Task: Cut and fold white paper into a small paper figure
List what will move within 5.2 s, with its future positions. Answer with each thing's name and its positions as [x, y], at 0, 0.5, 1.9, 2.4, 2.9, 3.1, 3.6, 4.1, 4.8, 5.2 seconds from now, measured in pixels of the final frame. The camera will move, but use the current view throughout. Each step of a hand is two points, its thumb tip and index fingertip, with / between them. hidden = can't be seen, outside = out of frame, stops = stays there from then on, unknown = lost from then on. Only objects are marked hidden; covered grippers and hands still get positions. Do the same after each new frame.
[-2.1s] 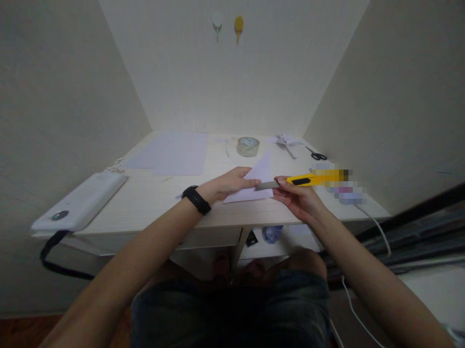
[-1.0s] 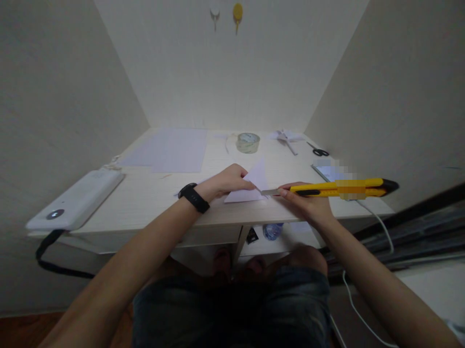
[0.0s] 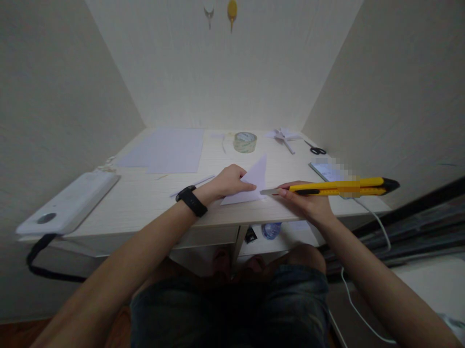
yellow utility knife: [325, 189] [325, 188] [327, 188] [325, 189] [326, 190] [326, 193] [326, 194] [329, 194] [313, 178] [312, 179]
left hand: [255, 189]/[247, 191] [256, 189]/[248, 190] [256, 192]/[249, 191] [257, 192]/[249, 192] [253, 198]/[252, 191] [254, 198]/[252, 191] [254, 198]/[253, 191] [258, 189]/[254, 189] [260, 181]/[257, 180] [252, 178]/[256, 175]
right hand: [278, 191]/[278, 190] [278, 191]/[278, 191] [278, 192]/[278, 192] [276, 193]/[276, 193] [277, 194]/[277, 194] [277, 195]/[276, 194] [277, 196]/[275, 195] [277, 194]/[276, 193] [281, 174]/[282, 173] [280, 176]/[281, 175]

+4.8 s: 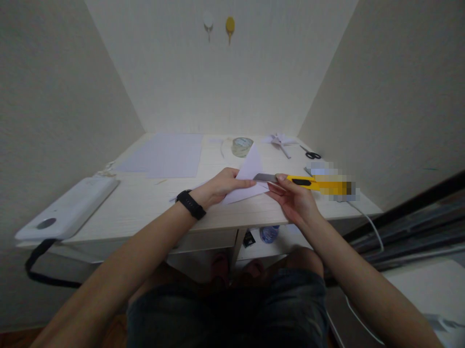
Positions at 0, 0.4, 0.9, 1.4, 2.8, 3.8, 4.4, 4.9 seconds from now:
yellow utility knife: [308, 183] [307, 183] [317, 184] [314, 196] [312, 201] stops
square white paper with cuts: [249, 184] [248, 185] [245, 190] [242, 193] stops
left hand: [258, 186]/[255, 184] [250, 182]/[254, 179] [251, 183]/[247, 185] [248, 185]/[246, 186] [250, 184]/[244, 184] [250, 188]/[244, 186] stops
right hand: [278, 178]/[278, 177] [276, 180]/[278, 180] [280, 182]/[283, 180] [268, 192]/[267, 193] stops

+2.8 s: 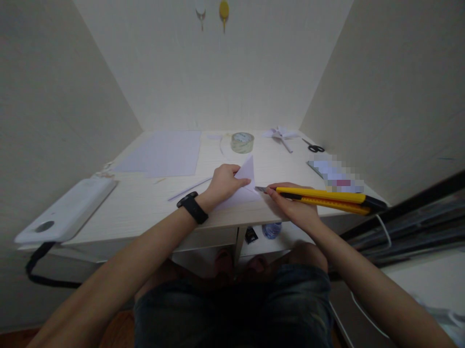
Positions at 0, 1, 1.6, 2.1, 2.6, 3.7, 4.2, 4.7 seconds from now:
yellow utility knife: [315, 197] [313, 196] [312, 195] [313, 196] [313, 196] [312, 213] [319, 205] [331, 186]
left hand: [250, 180]/[244, 181] [250, 185]/[244, 183] [252, 186]/[245, 182] [253, 185]/[245, 182] [251, 185]/[245, 182] [254, 180]/[249, 177] [253, 178]/[249, 176] [250, 194]/[253, 190]
right hand: [268, 189]/[267, 192] [266, 189]/[266, 194] [267, 189]/[268, 194] [268, 190]/[269, 193] [268, 190]/[270, 196] [270, 199]/[263, 197] [275, 192]/[272, 187] [292, 176]/[299, 175]

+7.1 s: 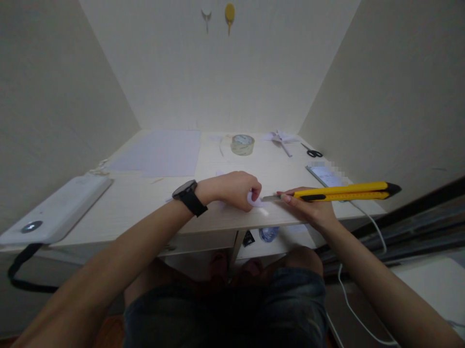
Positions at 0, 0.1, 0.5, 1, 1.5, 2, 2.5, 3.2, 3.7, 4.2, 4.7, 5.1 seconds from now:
yellow utility knife: [327, 194] [327, 194] [326, 195] [330, 196] [330, 196] [330, 196] [329, 197] [331, 200] [333, 202] [333, 202] [339, 212] [349, 216]
square white paper with cuts: [248, 200] [248, 200] [250, 200] [251, 199] [251, 199] [251, 199] [252, 200] [243, 199] [243, 199] [242, 199] [240, 196] [240, 195]
left hand: [249, 206]/[253, 202] [249, 204]/[253, 203] [250, 206]/[259, 200] [253, 204]/[259, 202] [253, 205]/[258, 205] [253, 204]/[258, 205] [253, 207]/[259, 203] [255, 200]/[259, 202] [257, 201]/[261, 201] [257, 200]/[260, 199] [256, 197]/[258, 197] [257, 196]/[259, 194]
right hand: [282, 197]/[281, 195] [281, 199]/[280, 197] [280, 200]/[279, 198] [283, 200]/[282, 198] [282, 200]/[282, 199] [281, 201]/[281, 199] [281, 202]/[282, 202] [280, 202]/[279, 204] [281, 203]/[280, 204] [281, 203]/[280, 205] [279, 200]/[278, 204] [285, 202]/[282, 202]

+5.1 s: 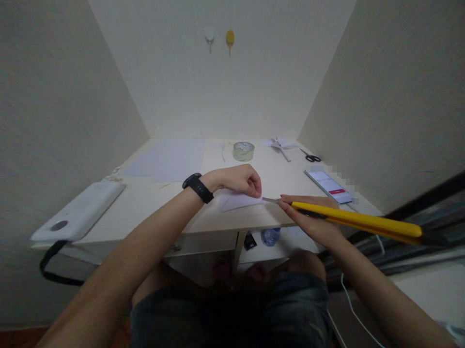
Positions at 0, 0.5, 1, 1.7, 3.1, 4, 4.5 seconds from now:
yellow utility knife: [340, 216] [320, 184] [285, 185] [284, 181] [284, 187] [277, 192] [272, 209]
square white paper with cuts: [240, 198] [237, 193] [230, 195] [233, 202] [245, 194] [235, 195] [233, 194]
left hand: [257, 199]/[259, 197] [259, 179]/[260, 185] [241, 184]/[241, 184] [221, 217]/[232, 205] [246, 198]/[243, 186] [235, 195]/[232, 184] [233, 195]/[230, 185]
right hand: [282, 203]/[279, 204] [280, 182]/[281, 182] [301, 185]/[300, 178] [269, 189]/[274, 190] [264, 194]/[265, 190] [278, 204]/[280, 195] [280, 219]/[275, 203]

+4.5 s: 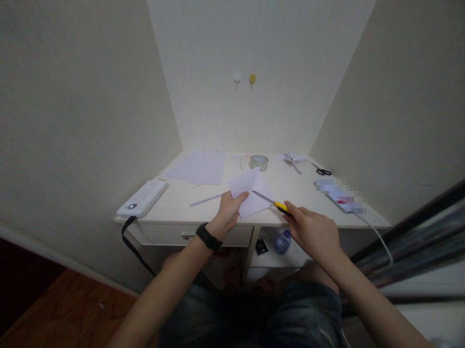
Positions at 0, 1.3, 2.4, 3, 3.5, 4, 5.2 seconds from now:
yellow utility knife: [282, 208] [280, 208] [275, 209] [277, 208] [301, 203] [291, 181] hidden
left hand: [251, 193]/[248, 186] [251, 194]/[250, 190] [247, 192]/[251, 191] [248, 192]/[250, 192] [247, 194]/[248, 189] [246, 189]/[248, 181] [249, 172]/[250, 172]
right hand: [288, 216]/[285, 203] [289, 216]/[285, 206] [279, 219]/[275, 207] [278, 219]/[275, 210] [290, 203]/[294, 199] [288, 181]/[294, 182] [273, 173]/[273, 168]

